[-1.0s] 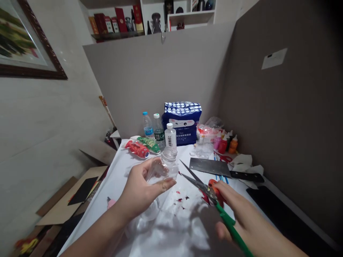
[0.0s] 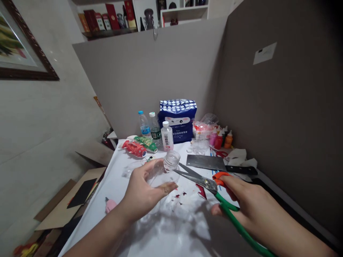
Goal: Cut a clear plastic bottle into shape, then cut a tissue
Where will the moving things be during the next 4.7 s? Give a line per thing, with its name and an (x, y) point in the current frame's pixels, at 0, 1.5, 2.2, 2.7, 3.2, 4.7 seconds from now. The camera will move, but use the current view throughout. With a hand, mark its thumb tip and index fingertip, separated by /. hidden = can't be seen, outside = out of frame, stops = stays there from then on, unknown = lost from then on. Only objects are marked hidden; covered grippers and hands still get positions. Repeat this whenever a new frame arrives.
clear plastic bottle: (161, 182) (163, 188) (156, 191) (157, 195) (160, 204) (168, 205)
scissors with green and red handles: (215, 190) (208, 196) (211, 195) (213, 201) (221, 205) (222, 181)
left hand: (178, 181)/(171, 161) (176, 190)/(173, 165) (167, 196)/(170, 178) (168, 201)/(171, 179) (165, 210)/(174, 194) (181, 212)/(180, 188)
right hand: (211, 204)/(213, 188) (206, 212)/(212, 200) (206, 210)/(214, 200) (206, 213)/(220, 207) (217, 215)/(225, 213) (206, 192)/(212, 194)

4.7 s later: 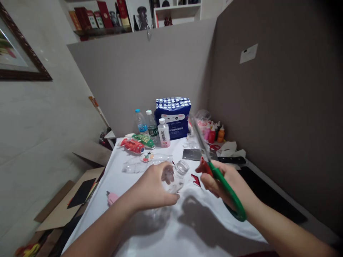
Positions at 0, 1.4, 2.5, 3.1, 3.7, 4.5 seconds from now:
clear plastic bottle: (166, 189) (150, 179) (154, 174) (147, 182) (148, 185) (157, 185)
scissors with green and red handles: (211, 166) (207, 196) (196, 179) (197, 188) (199, 191) (205, 190)
left hand: (176, 194)/(176, 175) (167, 175)/(166, 167) (165, 172)/(164, 155) (153, 199)/(161, 179) (152, 200)/(157, 186) (164, 199)/(161, 181)
right hand: (197, 175)/(203, 178) (219, 224)/(201, 200) (188, 193)/(199, 185) (195, 209)/(198, 195) (191, 213)/(200, 199) (199, 193)/(208, 198)

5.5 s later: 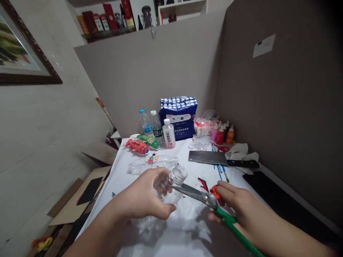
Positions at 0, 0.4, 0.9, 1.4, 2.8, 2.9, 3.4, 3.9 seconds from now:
clear plastic bottle: (163, 196) (164, 190) (164, 186) (163, 185) (156, 185) (156, 190) (154, 192) (157, 185)
scissors with green and red handles: (215, 203) (214, 199) (216, 197) (216, 195) (210, 191) (210, 192) (210, 198) (203, 188)
left hand: (173, 208)/(172, 190) (175, 199)/(174, 183) (178, 194)/(174, 179) (178, 192)/(173, 178) (176, 183)/(170, 154) (176, 190)/(175, 163) (171, 198)/(171, 186) (171, 186)/(167, 175)
right hand: (209, 211)/(216, 208) (208, 206)/(215, 205) (208, 202)/(218, 204) (211, 199)/(220, 205) (203, 197)/(213, 199) (203, 200)/(213, 202) (201, 213)/(216, 206) (197, 193)/(210, 198)

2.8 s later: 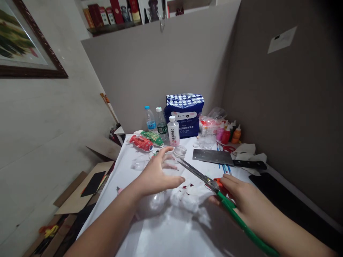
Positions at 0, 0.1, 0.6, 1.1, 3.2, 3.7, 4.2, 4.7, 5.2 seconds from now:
clear plastic bottle: (163, 181) (163, 185) (161, 188) (163, 180) (159, 186) (163, 178) (159, 187) (160, 191) (158, 189)
scissors with green and red handles: (217, 189) (217, 190) (217, 196) (210, 186) (213, 178) (214, 171) (211, 182) (223, 193) (216, 195)
left hand: (183, 179)/(176, 151) (183, 186)/(182, 160) (178, 194)/(179, 182) (177, 183)/(173, 171) (171, 189)/(169, 179) (174, 180)/(169, 170) (179, 186)/(175, 156) (169, 201)/(178, 178) (162, 202)/(173, 181)
right hand: (209, 195)/(220, 198) (209, 198)/(220, 201) (208, 211)/(223, 204) (203, 190)/(216, 196) (205, 180)/(217, 186) (210, 175)/(223, 182) (202, 190)/(216, 194) (221, 221)/(222, 197) (205, 211)/(220, 203)

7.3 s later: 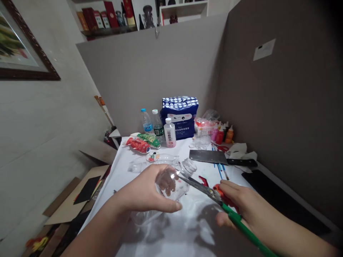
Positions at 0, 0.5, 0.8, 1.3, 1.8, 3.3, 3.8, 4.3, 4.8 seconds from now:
clear plastic bottle: (164, 190) (158, 182) (159, 180) (158, 177) (154, 192) (162, 198) (165, 179) (167, 174) (165, 172)
scissors with green and red handles: (219, 199) (207, 181) (205, 176) (204, 179) (212, 191) (215, 186) (210, 185) stops
left hand: (181, 209)/(176, 186) (175, 186)/(169, 172) (172, 180)/(166, 168) (175, 174)/(167, 158) (171, 200)/(174, 179) (182, 196)/(176, 181) (176, 185)/(168, 170) (179, 177)/(171, 164) (175, 171)/(163, 148)
right hand: (210, 216)/(223, 209) (201, 185)/(213, 190) (202, 179)/(212, 185) (199, 184)/(211, 192) (209, 214)/(219, 198) (222, 189)/(221, 193) (208, 190)/(217, 198) (206, 192)/(216, 200) (202, 194)/(217, 199)

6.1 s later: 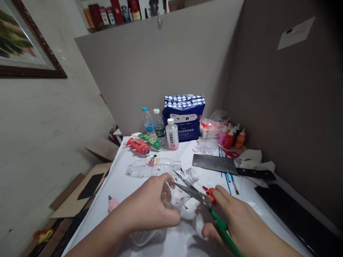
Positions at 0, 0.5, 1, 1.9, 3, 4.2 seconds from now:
clear plastic bottle: (163, 204) (166, 206) (167, 201) (170, 188) (163, 184) (174, 192)
scissors with green and red handles: (210, 205) (212, 206) (220, 190) (234, 198) (226, 191) (213, 197)
left hand: (172, 213)/(175, 199) (173, 216)/(176, 200) (186, 210)/(179, 185) (184, 189)/(171, 165) (170, 189)/(167, 166) (174, 192)/(175, 170)
right hand: (202, 224)/(210, 210) (205, 208)/(213, 215) (206, 199)/(220, 208) (222, 211)/(209, 187) (212, 199)/(209, 195) (206, 204)/(215, 203)

